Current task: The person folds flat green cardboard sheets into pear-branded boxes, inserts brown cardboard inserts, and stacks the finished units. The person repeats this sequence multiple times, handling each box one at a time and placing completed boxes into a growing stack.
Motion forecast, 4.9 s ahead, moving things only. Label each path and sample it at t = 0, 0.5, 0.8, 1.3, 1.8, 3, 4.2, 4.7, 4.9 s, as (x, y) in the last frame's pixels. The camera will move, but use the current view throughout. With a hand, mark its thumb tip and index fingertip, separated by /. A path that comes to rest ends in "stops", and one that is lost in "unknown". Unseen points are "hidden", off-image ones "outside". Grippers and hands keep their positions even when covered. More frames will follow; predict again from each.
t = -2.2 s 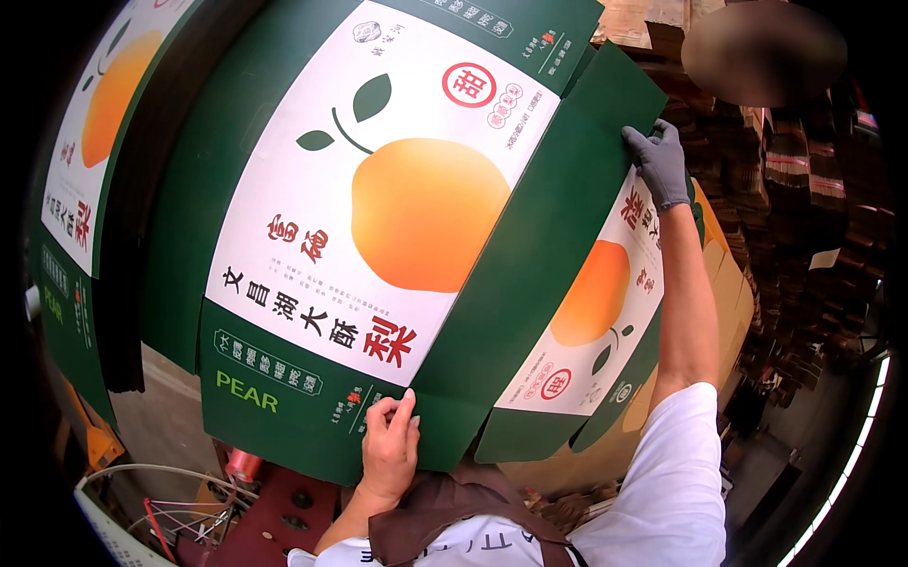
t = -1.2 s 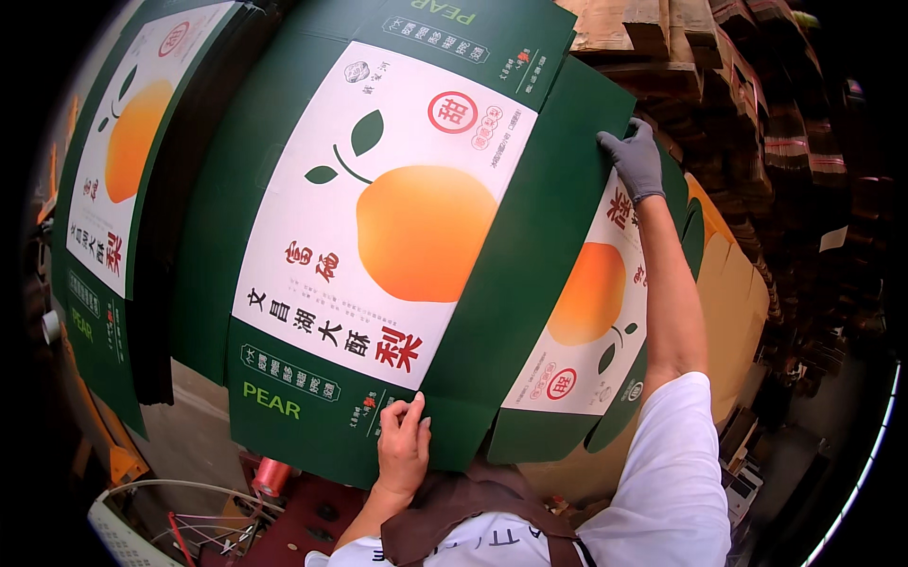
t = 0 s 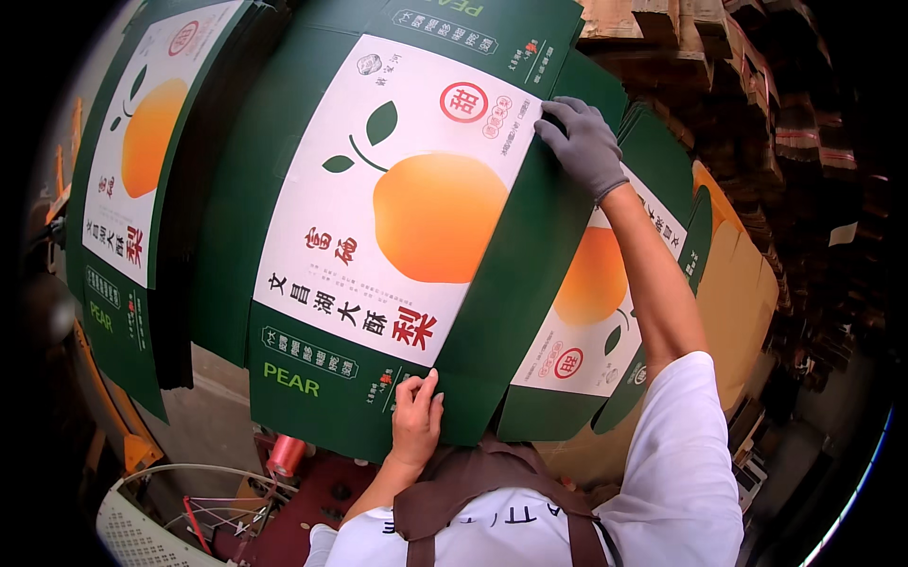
green PEAR box body sheet: (386, 198) (385, 203) (384, 199) (383, 202) (360, 208) (378, 194) stops
left hand: (437, 398)/(435, 373) (442, 403)/(438, 379) (440, 395)/(437, 372) (438, 391)/(434, 368) (436, 383)/(426, 365) (534, 182)/(532, 140) (498, 455)/(495, 453) (510, 350)/(505, 343) (528, 301)/(524, 290)
right hand: (542, 123)/(549, 103) (500, 79)/(520, 50) (455, 143)/(474, 95) (383, 320)/(383, 263) (375, 318)/(374, 272) unknown

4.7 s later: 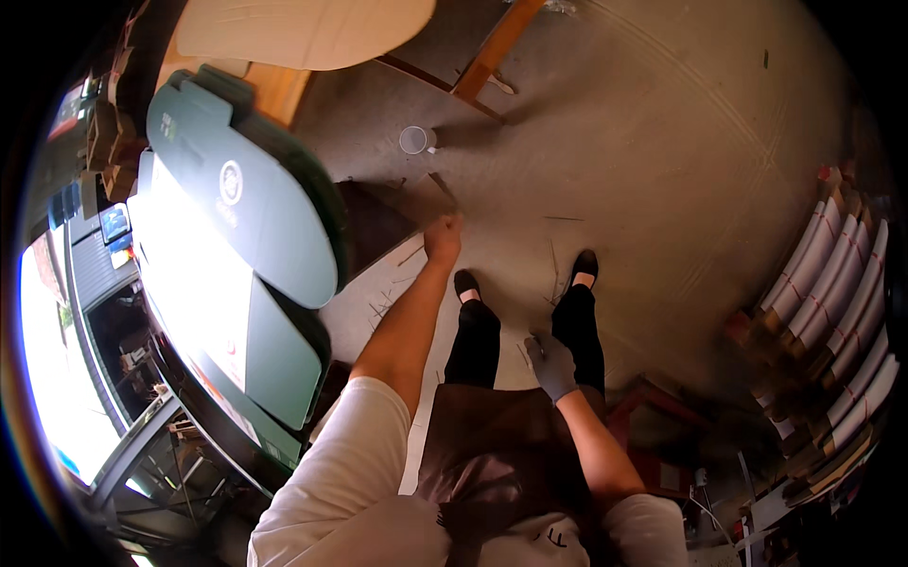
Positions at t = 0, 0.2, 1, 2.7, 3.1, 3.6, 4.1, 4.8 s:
left hand: (463, 220)/(455, 222) (439, 159)/(427, 161) (430, 149)/(420, 147) (189, 325)/(194, 322) (186, 299)/(190, 297) (182, 301)/(185, 298) (204, 329)/(194, 318) (213, 343)/(205, 331)
right hand: (528, 342)/(532, 333) (525, 333)/(526, 328) (541, 308)/(539, 298) (656, 289)/(655, 284) (644, 271)/(649, 266) (601, 273)/(611, 275) (585, 277)/(597, 273) (482, 320)/(498, 311)

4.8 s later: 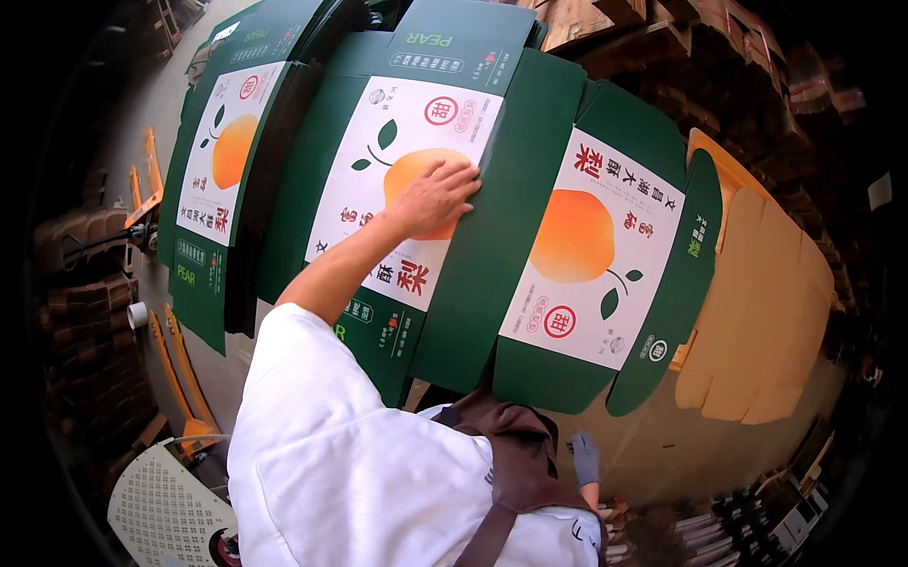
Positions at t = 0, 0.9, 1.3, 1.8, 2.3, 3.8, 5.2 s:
green PEAR box body sheet: (221, 153) (221, 153) (221, 153) (228, 167) (242, 225) (380, 186) (380, 186)
pear-printed lid sheet with brown back: (759, 305) (759, 305) (759, 305) (759, 305) (759, 305) (754, 331) (865, 360)
left hand: (469, 204)/(475, 182) (345, 399)/(337, 389) (245, 366)/(253, 364) (236, 329)/(241, 341) (262, 376)/(261, 363) (557, 379)/(560, 367) (682, 257)/(672, 238)
right hand: (576, 436)/(573, 434) (499, 134)/(510, 103) (453, 181)/(455, 145) (256, 217)/(266, 226) (319, 254)/(323, 256) (715, 400)/(715, 402) unknown

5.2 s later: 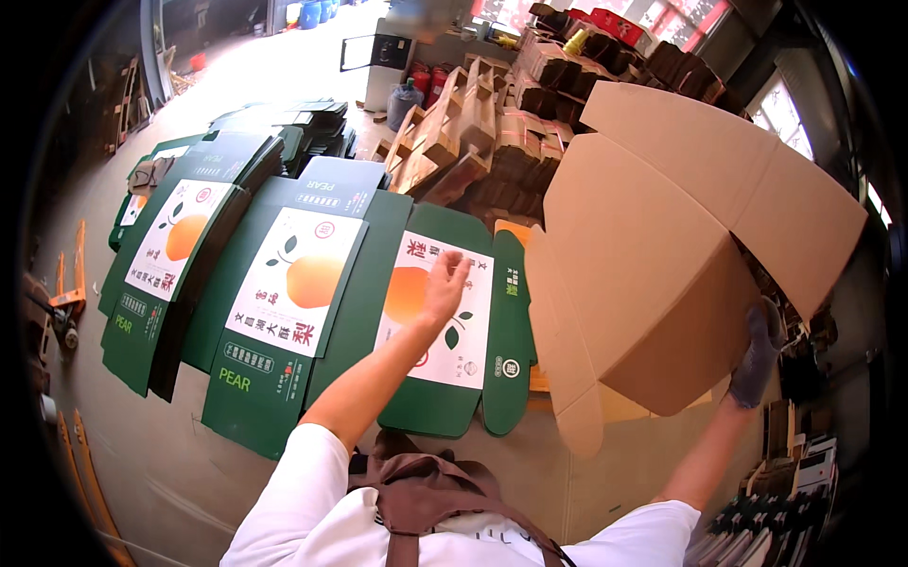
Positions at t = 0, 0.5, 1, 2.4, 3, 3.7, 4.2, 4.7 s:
pear-printed lid sheet with brown back: (674, 255) (418, 300) (419, 344) (473, 338) (525, 349) (154, 384) (147, 364) (248, 252)
left hand: (472, 267)/(467, 263) (321, 273)/(307, 265) (378, 352)/(377, 331) (495, 376)/(464, 372) (290, 533)/(291, 537) unknown
right hand: (755, 311)/(750, 299) (532, 415)/(530, 409) (386, 489)/(385, 488) (472, 432)/(481, 422) (419, 237)/(396, 240) (295, 154)/(280, 161) (258, 114)/(251, 125) unknown

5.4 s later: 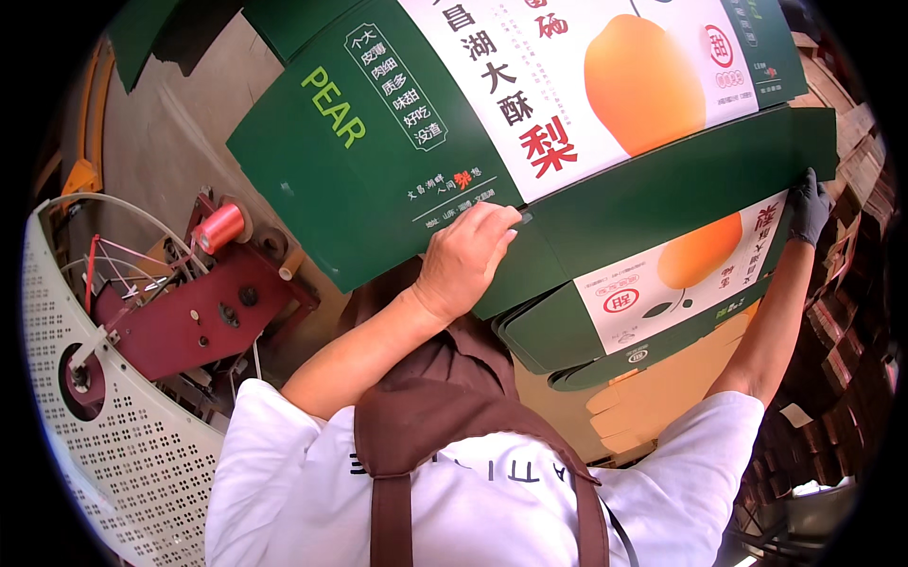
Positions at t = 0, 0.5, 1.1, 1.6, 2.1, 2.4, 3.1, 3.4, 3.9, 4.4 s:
green PEAR box body sheet: (596, 71) (592, 75) (592, 81) (604, 77) (613, 42) (614, 42) (612, 42) (656, 41) (642, 38) (623, 35)
pear-printed lid sheet with brown back: (681, 262) (684, 272) (683, 274) (680, 279) (661, 269) (657, 267) (656, 267) (646, 260) (664, 254) (675, 263)
left hand: (507, 236)/(514, 217) (500, 242)/(525, 219) (496, 240)/(525, 216) (494, 242)/(519, 219) (494, 238)/(519, 218) (492, 240)/(517, 219) (493, 242)/(516, 219) (565, 218)/(590, 191) (663, 162)/(684, 147) (589, 69)/(610, 46)
right hand: (808, 167)/(801, 173) (805, 171)/(800, 180) (803, 169)/(798, 178) (796, 174)/(790, 184) (785, 176)/(785, 178) (779, 173)/(780, 175) (775, 169)/(777, 173) (771, 167)/(774, 175) (770, 152)/(784, 156) (744, 72)/(755, 69)

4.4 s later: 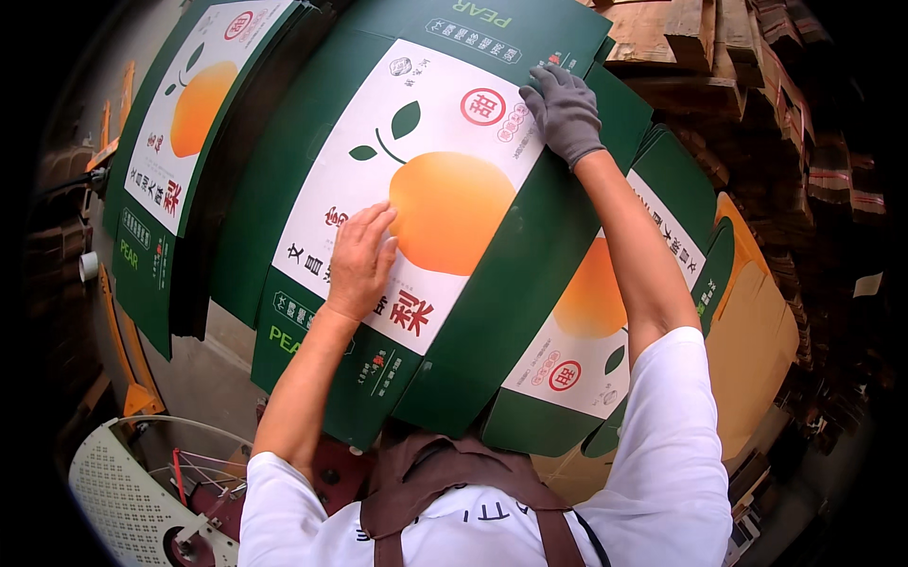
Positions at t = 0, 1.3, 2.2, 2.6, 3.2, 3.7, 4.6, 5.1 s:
green PEAR box body sheet: (397, 198) (378, 220) (393, 213) hidden hidden hidden hidden hidden
green PEAR box body sheet: (184, 116) (184, 116) (216, 183) (423, 221) (408, 161) (397, 185) stops
pear-printed lid sheet with brown back: (752, 347) (752, 347) (752, 347) (752, 347) (752, 347) (732, 414) (743, 433) (736, 423)
left hand: (398, 242)/(399, 213) (284, 262)/(257, 229) (206, 401)/(196, 401) (293, 376)/(293, 361) (270, 354)/(281, 348) (574, 435)/(577, 425) (654, 441)/(650, 440) (672, 496)/(670, 489)
right hand: (528, 93)/(539, 75) (409, 293)/(428, 251) (274, 234)/(282, 226) (496, 303)/(497, 293) (484, 310)/(491, 307) (655, 425)/(654, 426) (687, 473)/(678, 461) (775, 478)/(774, 471)

